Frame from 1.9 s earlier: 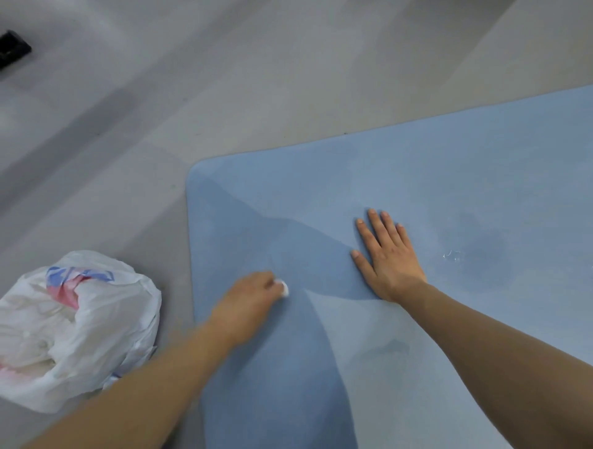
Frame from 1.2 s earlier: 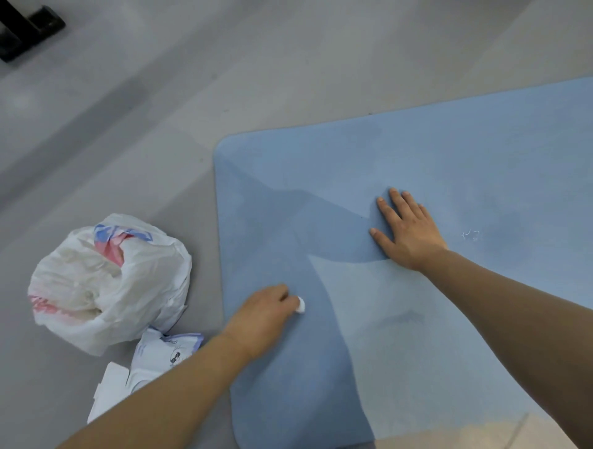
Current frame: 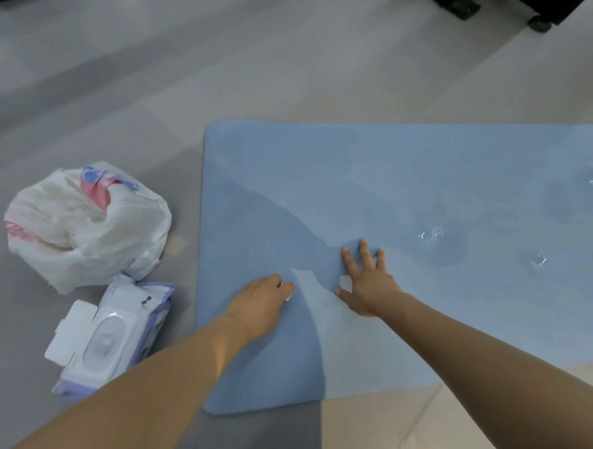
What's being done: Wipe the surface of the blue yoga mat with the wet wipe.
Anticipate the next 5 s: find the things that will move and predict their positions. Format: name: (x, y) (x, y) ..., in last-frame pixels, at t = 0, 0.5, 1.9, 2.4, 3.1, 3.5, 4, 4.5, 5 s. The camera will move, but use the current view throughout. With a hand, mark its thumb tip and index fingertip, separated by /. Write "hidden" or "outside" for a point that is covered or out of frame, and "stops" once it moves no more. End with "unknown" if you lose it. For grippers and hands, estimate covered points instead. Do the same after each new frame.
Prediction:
crumpled white wet wipe: (287, 295) (253, 254) (237, 289) (257, 328) (223, 338) (266, 399) (247, 309) (313, 303) (350, 284)
left hand: (274, 297)/(282, 293) (236, 263)/(243, 258) (213, 307)/(229, 296) (242, 346)/(253, 341) (192, 367)/(214, 350) (245, 424)/(259, 416) (242, 314)/(242, 319) (303, 304)/(308, 299) (282, 285)/(278, 243)
right hand: (337, 288)/(347, 248) (337, 288)/(345, 249) (337, 287)/(345, 250) (340, 291)/(348, 256) (337, 294)/(345, 261) (338, 293)/(347, 260) (340, 291)/(346, 260) (309, 311)/(312, 297) (359, 288)/(355, 279)

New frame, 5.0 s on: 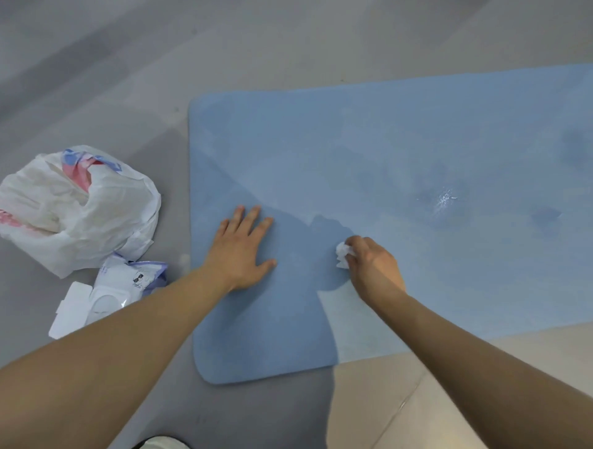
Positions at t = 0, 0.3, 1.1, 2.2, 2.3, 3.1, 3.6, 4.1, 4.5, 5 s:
crumpled white wet wipe: (344, 255) (302, 273) (335, 269) (382, 282) (406, 280) (400, 297) (304, 332) (463, 316) (316, 308) (421, 247)
left hand: (274, 260)/(268, 218) (296, 266)/(295, 230) (300, 263)/(295, 230) (302, 256)/(310, 239) (303, 256)/(310, 239) (314, 261)/(310, 243) (314, 262)/(309, 246) (314, 262)/(310, 245) (313, 260)/(308, 243) (318, 259)/(307, 211)
right hand: (354, 258)/(349, 250) (308, 288)/(303, 281) (343, 280)/(339, 274) (389, 295)/(387, 283) (417, 290)/(413, 284) (410, 309)/(405, 298) (311, 354)/(309, 336) (476, 339)/(472, 329) (325, 326)/(322, 313) (425, 263)/(422, 256)

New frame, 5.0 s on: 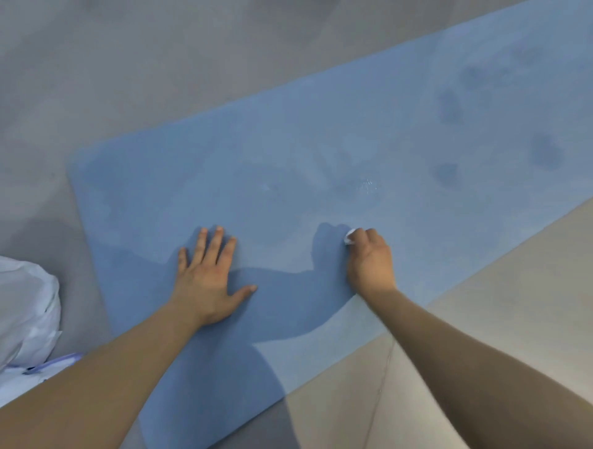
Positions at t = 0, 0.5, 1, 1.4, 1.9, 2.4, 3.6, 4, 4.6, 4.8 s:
crumpled white wet wipe: (350, 236) (307, 229) (234, 251) (326, 193) (248, 218) (301, 177) (245, 185) (251, 188) (249, 186) (229, 188)
left hand: (253, 284)/(230, 238) (231, 266)/(226, 230) (233, 265)/(209, 210) (232, 269)/(208, 206) (224, 245)/(219, 203) (225, 248)/(207, 187) (223, 248)/(203, 186) (224, 249)/(205, 186) (214, 211)/(192, 150) (215, 213)/(189, 155)
right hand: (358, 250)/(354, 245) (317, 243)/(311, 234) (246, 262)/(240, 258) (337, 209)/(333, 202) (261, 229)/(254, 225) (306, 189)/(301, 185) (256, 198)/(251, 195) (268, 218)/(254, 191) (265, 191)/(252, 183) (241, 196)/(232, 191)

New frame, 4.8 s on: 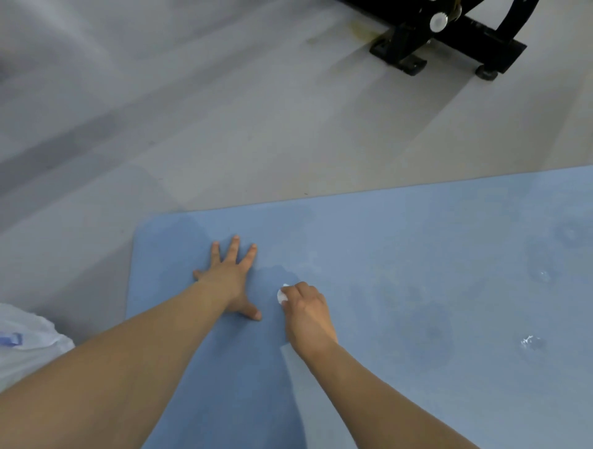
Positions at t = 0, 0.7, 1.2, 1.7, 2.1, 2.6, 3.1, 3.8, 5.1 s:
crumpled white wet wipe: (283, 294) (310, 276) (386, 256) (298, 255) (379, 238) (333, 230) (292, 221) (357, 198) (390, 214)
left hand: (261, 321)/(253, 245) (261, 322)/(256, 240) (261, 322)/(256, 239) (262, 322)/(257, 235) (261, 321)/(258, 236) (261, 305)/(259, 235) (261, 307)/(262, 227) stops
right hand: (292, 307)/(284, 298) (315, 283)/(312, 280) (395, 261)/(393, 260) (306, 259)/(305, 256) (384, 243)/(382, 244) (342, 235)/(338, 233) (298, 226)/(297, 229) (364, 199)/(363, 199) (395, 222)/(393, 226)

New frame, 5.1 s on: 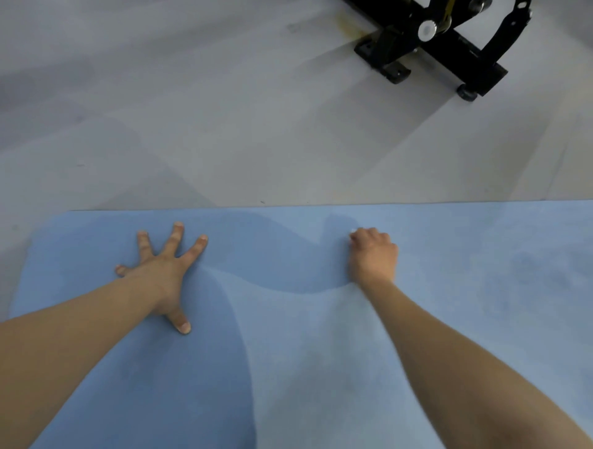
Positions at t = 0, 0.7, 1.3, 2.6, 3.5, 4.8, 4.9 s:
crumpled white wet wipe: (353, 233) (266, 281) (334, 317) (407, 374) (403, 404) (356, 415) (361, 406)
left hand: (190, 335)/(206, 234) (186, 324)/(225, 291) (250, 387)/(252, 324) (269, 400)/(287, 341) (263, 363)/(292, 333) (270, 368)/(289, 328) (279, 365)/(290, 329)
right hand: (357, 244)/(355, 247) (274, 302)/(271, 295) (341, 330)/(336, 326) (415, 397)/(408, 393) (413, 421)/(405, 415) (359, 433)/(356, 429) (370, 418)/(367, 416)

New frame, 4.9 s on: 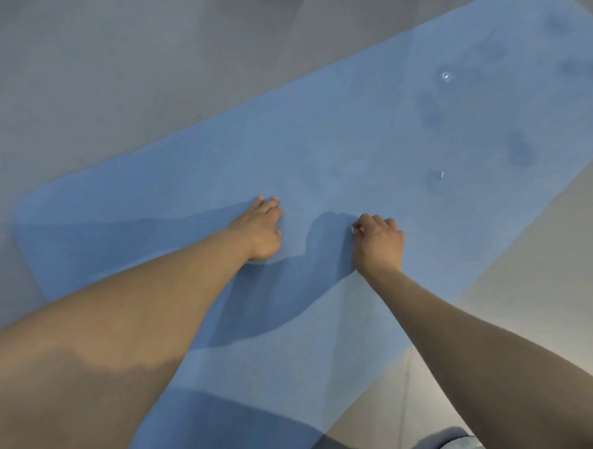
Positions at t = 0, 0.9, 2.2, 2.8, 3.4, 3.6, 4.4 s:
crumpled white wet wipe: (354, 227) (343, 231) (434, 232) (410, 266) (381, 313) (446, 255) (471, 250)
left hand: (279, 227)/(277, 202) (310, 248)/(282, 204) (336, 255)/(329, 204) (358, 259)/(354, 216) (360, 257)/(350, 216) (363, 252)/(345, 220) (366, 248)/(357, 218)
right hand: (363, 229)/(361, 231) (348, 250)/(345, 244) (446, 240)/(443, 238) (421, 284)/(413, 272) (392, 323)/(386, 318) (455, 268)/(450, 263) (479, 263)/(475, 259)

